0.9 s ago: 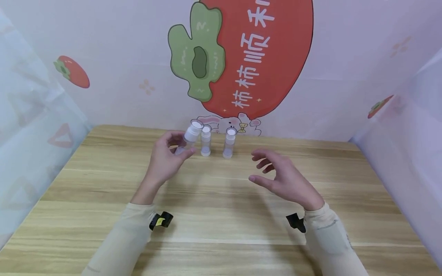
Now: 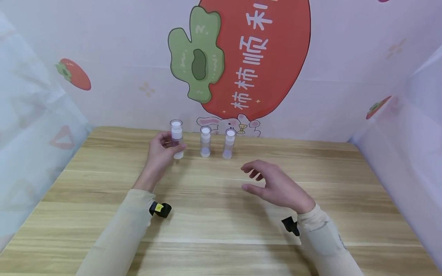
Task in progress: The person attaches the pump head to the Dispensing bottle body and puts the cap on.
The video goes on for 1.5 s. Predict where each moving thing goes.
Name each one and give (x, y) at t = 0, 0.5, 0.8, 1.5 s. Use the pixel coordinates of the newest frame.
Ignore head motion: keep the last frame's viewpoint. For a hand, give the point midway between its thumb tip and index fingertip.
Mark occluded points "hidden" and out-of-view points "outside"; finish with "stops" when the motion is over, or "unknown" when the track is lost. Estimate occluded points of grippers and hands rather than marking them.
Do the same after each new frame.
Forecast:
right hand: (239, 181) (242, 187) (244, 188) (245, 190)

